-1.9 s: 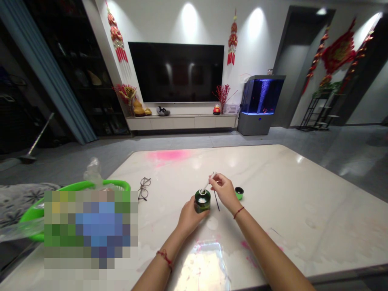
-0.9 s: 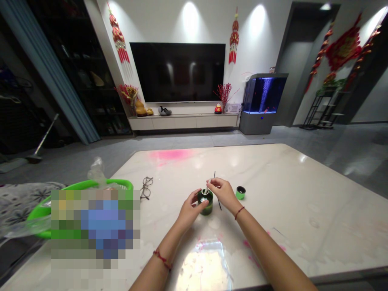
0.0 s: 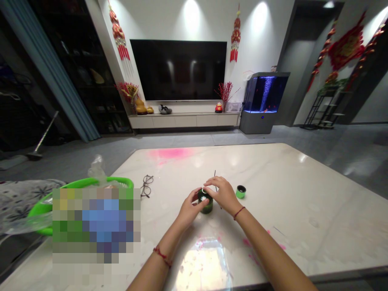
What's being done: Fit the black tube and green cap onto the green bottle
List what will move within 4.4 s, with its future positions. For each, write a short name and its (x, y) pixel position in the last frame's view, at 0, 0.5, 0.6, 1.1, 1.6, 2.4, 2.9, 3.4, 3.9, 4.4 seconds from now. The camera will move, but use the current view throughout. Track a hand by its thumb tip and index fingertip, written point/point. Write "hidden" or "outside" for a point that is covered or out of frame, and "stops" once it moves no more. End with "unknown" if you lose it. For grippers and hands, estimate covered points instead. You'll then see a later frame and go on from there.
thin black tube: (216, 190) (216, 190) (216, 190) (216, 190) (216, 190) (216, 189) (214, 187) (206, 184) (203, 197) (202, 199)
left hand: (208, 200)/(203, 189) (208, 200)/(203, 188) (208, 200)/(203, 188) (208, 200)/(203, 189) (208, 200)/(203, 189) (208, 200)/(203, 189) (208, 199)/(203, 188) (186, 189)/(182, 179) (184, 188)/(183, 181) (184, 190)/(186, 186)
right hand: (206, 187)/(203, 187) (205, 189)/(204, 189) (205, 189)/(204, 189) (210, 181)/(207, 180) (218, 192)/(219, 194) (219, 202)/(221, 200) (220, 198)/(222, 200) (222, 199)/(222, 202) (223, 208)/(222, 211) (225, 210)/(223, 213)

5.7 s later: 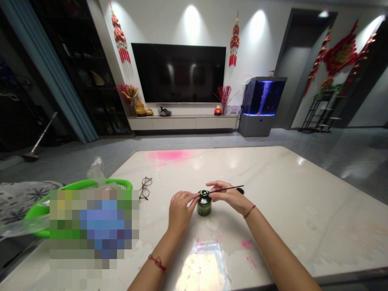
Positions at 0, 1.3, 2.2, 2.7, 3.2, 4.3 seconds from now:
thin black tube: (219, 191) (222, 171) (210, 180) (208, 181) (208, 180) (209, 176)
left hand: (199, 198)/(200, 196) (201, 200)/(201, 195) (201, 202)/(201, 196) (201, 201)/(200, 196) (195, 197)/(195, 192) (186, 196)/(195, 199)
right hand: (211, 197)/(207, 187) (217, 175)/(215, 175) (206, 184)/(207, 188) (204, 187)/(203, 190) (212, 187)/(209, 186) (200, 211)/(203, 196)

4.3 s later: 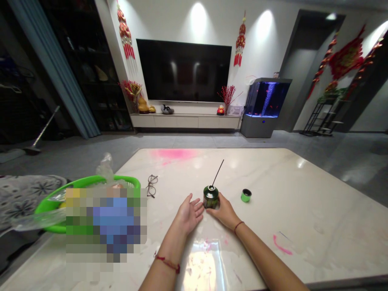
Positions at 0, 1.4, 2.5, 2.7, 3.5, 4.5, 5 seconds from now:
green glass bottle: (211, 198) (203, 170) stops
thin black tube: (216, 175) (209, 154) (211, 156) (212, 156) (211, 158) (206, 160) (204, 159)
left hand: (194, 195)/(202, 198) (180, 198)/(186, 194) (177, 196)/(182, 190) (178, 196)/(182, 189) (178, 195)/(182, 189) (176, 195)/(181, 188) (174, 196)/(179, 189)
right hand: (207, 210)/(210, 195) (201, 179)/(205, 170) (202, 180)/(204, 170) (201, 180)/(205, 169) (202, 180)/(205, 173) (200, 181)/(206, 169) unknown

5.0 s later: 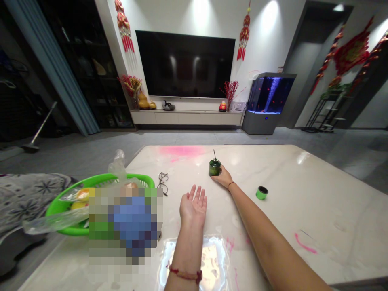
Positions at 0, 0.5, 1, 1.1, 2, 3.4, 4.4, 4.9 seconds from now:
thin black tube: (214, 155) (212, 155) (209, 153) (208, 152) hidden (213, 149) (209, 148) (209, 148)

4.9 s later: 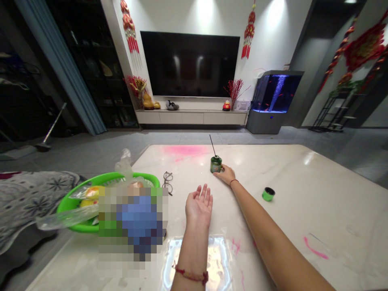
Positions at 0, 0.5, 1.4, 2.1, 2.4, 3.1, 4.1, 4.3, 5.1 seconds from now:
green glass bottle: (216, 165) (212, 166) (205, 165) stops
thin black tube: (213, 147) (209, 149) (202, 147) stops
left hand: (200, 192)/(199, 188) (202, 191)/(203, 185) (194, 195)/(196, 191) (197, 192)/(200, 186) (200, 190)/(201, 185) (206, 194)/(203, 174) (205, 194)/(206, 192) (207, 194)/(209, 193) (211, 193)/(214, 191)
right hand: (214, 174)/(218, 166) (212, 176)/(214, 168) (203, 174)/(208, 167) (205, 175)/(208, 166) (208, 174)/(214, 165) (240, 190)/(228, 171) (205, 156)/(206, 153) (203, 155)/(203, 156) (204, 155)/(203, 157)

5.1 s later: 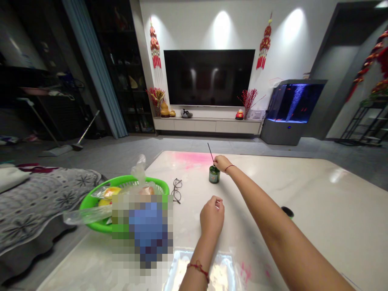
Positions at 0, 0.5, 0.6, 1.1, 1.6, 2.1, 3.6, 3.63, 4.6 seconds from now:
thin black tube: (212, 156) (224, 141) (227, 140) (220, 182) (226, 183) (242, 226) (257, 223) stops
short white stick: hidden (216, 160) (218, 160) (226, 189) (235, 227) stops
left hand: (221, 204)/(223, 203) (221, 203)/(223, 205) (221, 202)/(223, 205) (222, 202)/(215, 192) (227, 229)/(224, 225) (228, 226)/(231, 226) (212, 204)/(214, 199) (213, 204)/(213, 199) (216, 212)/(213, 209)
right hand: (215, 163)/(214, 165) (223, 145)/(222, 147) (226, 142)/(226, 145) (221, 187)/(222, 189) (226, 186)/(227, 188) (237, 220)/(234, 224) (262, 219)/(264, 224) (262, 219)/(264, 223) (278, 207)/(277, 205)

